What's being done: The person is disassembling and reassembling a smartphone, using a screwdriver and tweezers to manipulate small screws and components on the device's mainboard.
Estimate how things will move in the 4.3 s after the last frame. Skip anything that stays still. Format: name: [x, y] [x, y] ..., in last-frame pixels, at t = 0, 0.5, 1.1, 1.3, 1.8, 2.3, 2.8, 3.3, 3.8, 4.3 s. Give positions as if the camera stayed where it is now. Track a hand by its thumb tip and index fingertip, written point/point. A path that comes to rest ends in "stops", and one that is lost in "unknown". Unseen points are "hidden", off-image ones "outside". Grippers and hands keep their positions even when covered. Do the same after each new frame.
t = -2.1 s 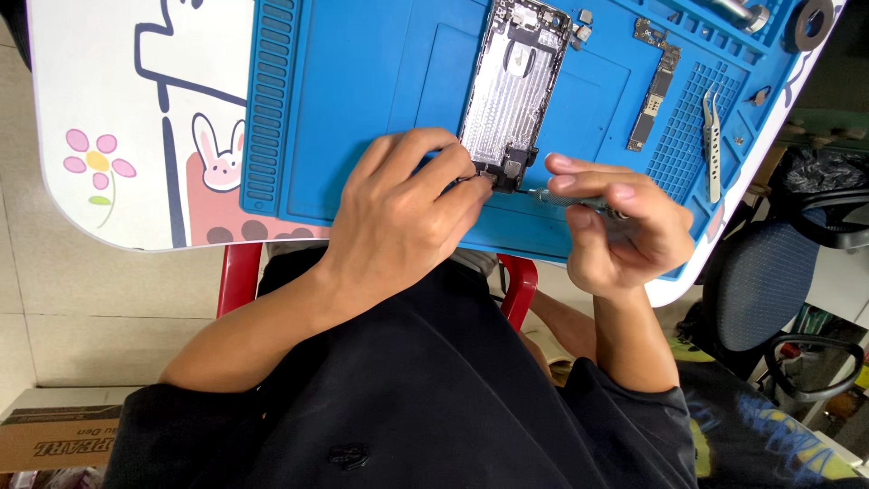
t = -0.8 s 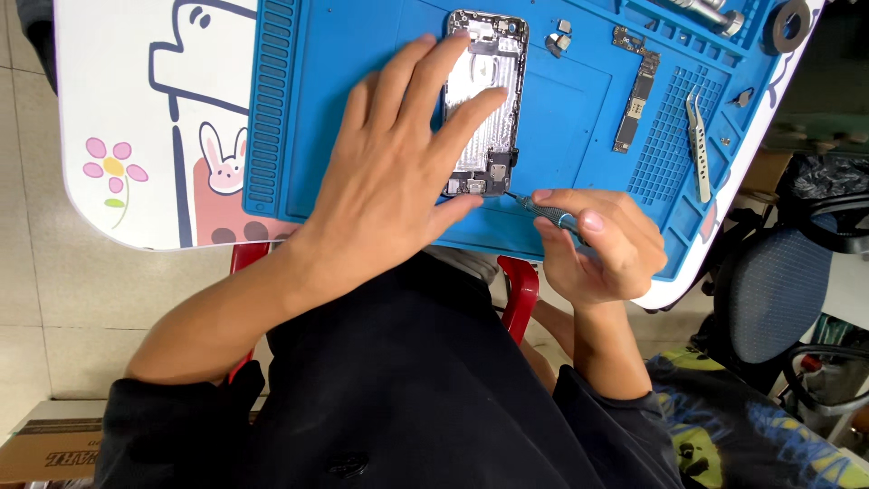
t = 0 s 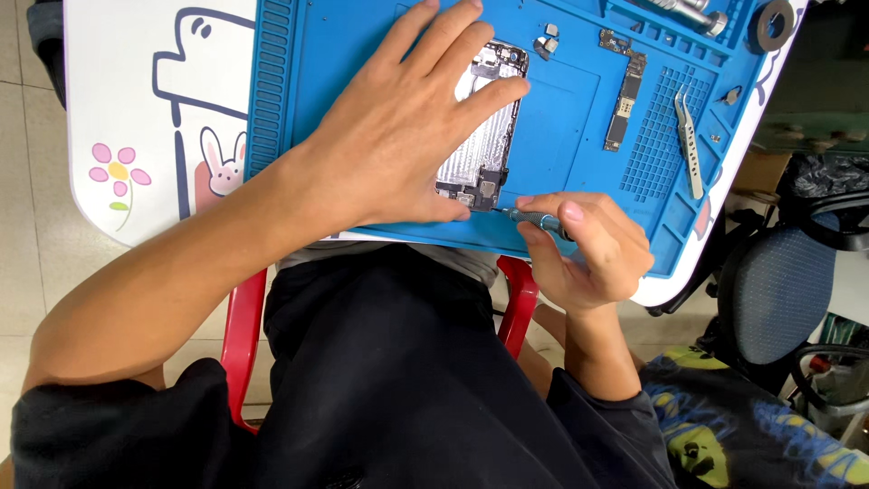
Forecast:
blue precision screwdriver: [540, 220] [531, 216] [545, 210] [540, 218] [525, 215] [522, 211] [517, 213] [517, 217] [528, 208] [541, 208]
right hand: [530, 212]/[564, 210] [510, 218]/[561, 211] [536, 202]/[589, 194] [548, 214]/[574, 206] [532, 210]/[551, 203] [535, 209]/[546, 199] [507, 216]/[532, 204] [491, 238]/[532, 210] [525, 203]/[559, 196] [531, 204]/[575, 192]

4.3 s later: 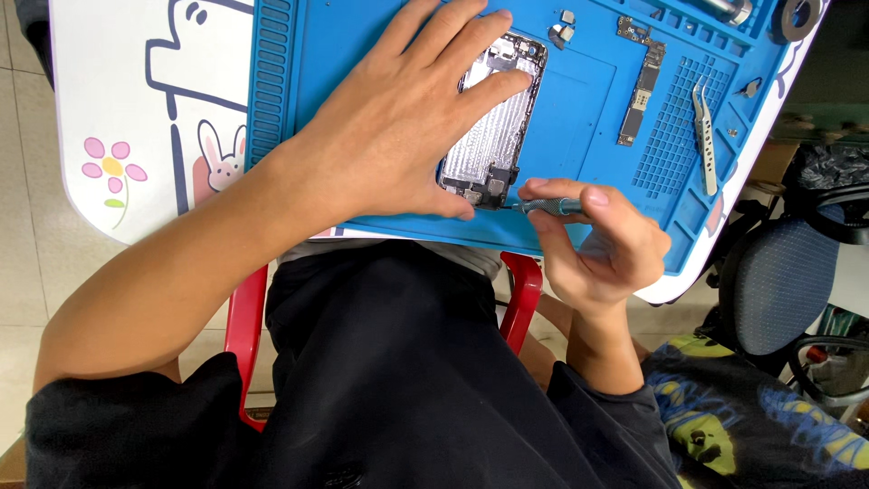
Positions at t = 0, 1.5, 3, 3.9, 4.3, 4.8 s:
blue precision screwdriver: [554, 206] [645, 223] [595, 181] [652, 210] [608, 256] [608, 256]
left hand: [474, 213]/[522, 71] [471, 213]/[519, 74] [472, 212]/[518, 76] [466, 214]/[502, 131] [467, 214]/[517, 76] [467, 212]/[513, 75]
right hand: [542, 202]/[592, 192] [663, 227]/[702, 189] [580, 192]/[558, 178] [638, 177]/[642, 173] [484, 203]/[506, 155] [482, 198]/[511, 166]

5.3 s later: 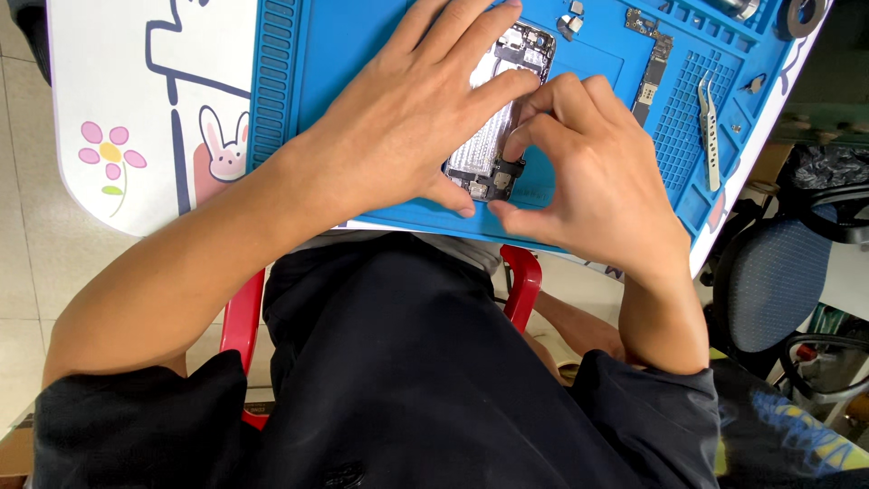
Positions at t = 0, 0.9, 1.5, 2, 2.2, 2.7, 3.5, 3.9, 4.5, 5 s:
small black speaker module: [502, 179] [500, 179] [502, 177] [518, 165] [564, 147] [566, 173] [561, 164] [594, 176] [615, 181] [613, 184]
left hand: [472, 207]/[515, 71] [465, 206]/[521, 70] [465, 206]/[513, 74] [464, 209]/[521, 68] [467, 209]/[525, 67] [466, 208]/[529, 69] stops
right hand: [498, 194]/[516, 155] [505, 160]/[506, 165] [508, 163]/[507, 160] [535, 146]/[532, 150] [585, 127]/[583, 131] [581, 162]/[578, 158] [556, 194]/[572, 139] [588, 185]/[609, 157] [614, 197]/[628, 161] [611, 198]/[625, 162]

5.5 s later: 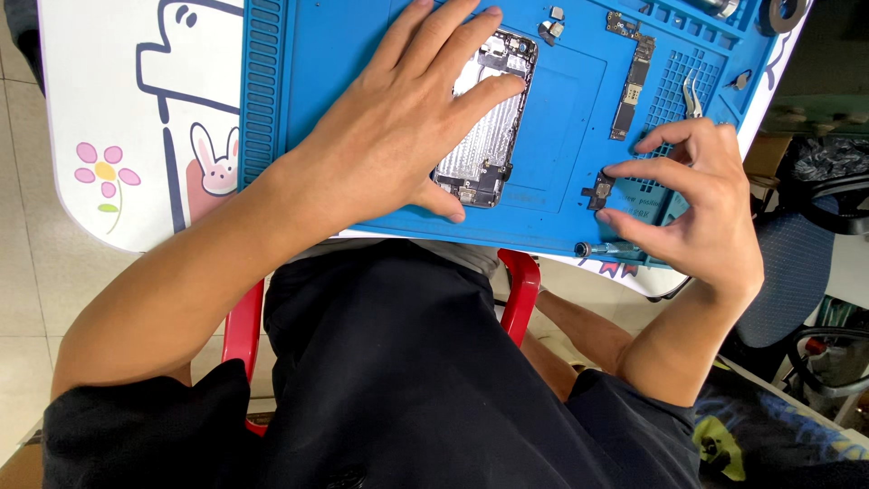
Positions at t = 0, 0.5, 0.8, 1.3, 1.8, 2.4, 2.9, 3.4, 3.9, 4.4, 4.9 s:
small black speaker module: [600, 190] [599, 194] [598, 197] [602, 200] [601, 201] [602, 199] [601, 201] [602, 174] stops
right hand: [597, 207]/[610, 172] [596, 209]/[608, 176] [596, 214]/[607, 181] [599, 215]/[613, 183] [623, 228]/[637, 211] [600, 219]/[618, 181] [602, 212]/[614, 184] [602, 185]/[615, 156] [602, 187]/[618, 152] stops

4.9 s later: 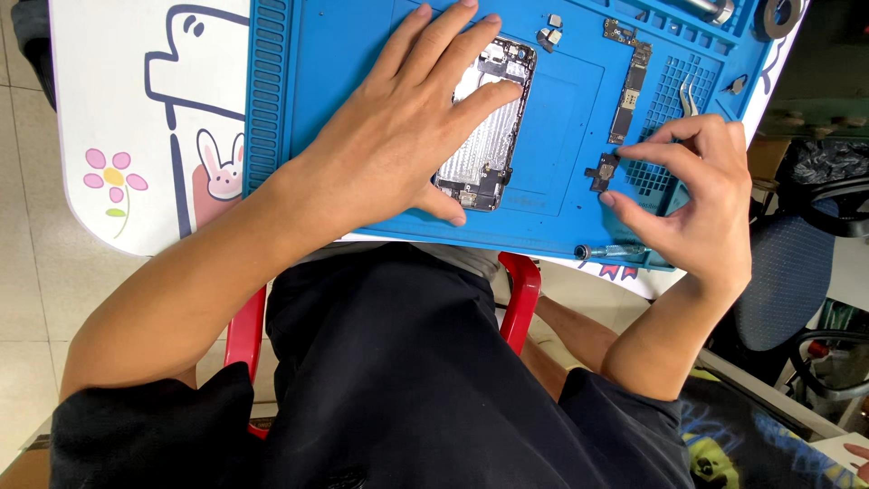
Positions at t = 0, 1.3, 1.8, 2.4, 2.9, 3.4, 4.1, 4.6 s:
blue precision screwdriver: [614, 251] [614, 251] [614, 251] [614, 251] [614, 251] [614, 251] [616, 250] [690, 262]
small black speaker module: [604, 173] [680, 143] [670, 134] stops
curved metal tweezers: [690, 102] [690, 102] [690, 102] [690, 102] [698, 127] [729, 135] [708, 165] [708, 165]
right hand: [604, 186]/[621, 153] [675, 156]/[701, 126] [668, 145]/[683, 116] [667, 148]/[688, 113] [703, 147]/[699, 169] [724, 171]/[719, 162] [627, 259]/[635, 245] [689, 260]/[700, 253]

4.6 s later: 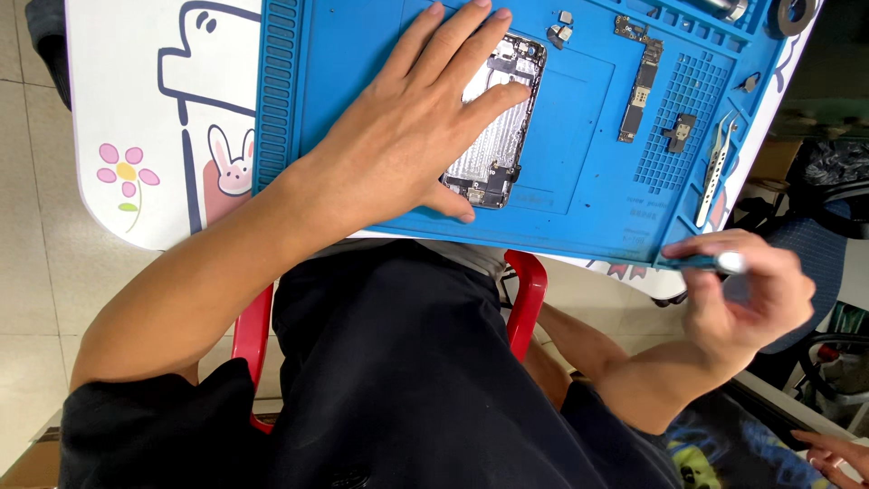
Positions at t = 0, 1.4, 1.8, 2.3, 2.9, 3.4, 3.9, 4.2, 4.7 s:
blue precision screwdriver: [698, 262] [612, 161] [613, 149] [606, 152] [602, 153] [598, 161] [545, 151] [533, 156] [514, 166]
left hand: [465, 220]/[519, 81] [465, 221]/[508, 112] [456, 242]/[451, 202] [464, 237]/[461, 182] [450, 191]/[464, 184] [461, 191]/[467, 186] stops
right hand: [697, 261]/[709, 254] [579, 173]/[647, 147] [572, 166]/[658, 125] [569, 169]/[651, 134] [569, 167]/[651, 133] [571, 181]/[671, 152] [519, 179]/[598, 154] [511, 178]/[587, 159] [505, 190]/[558, 178]

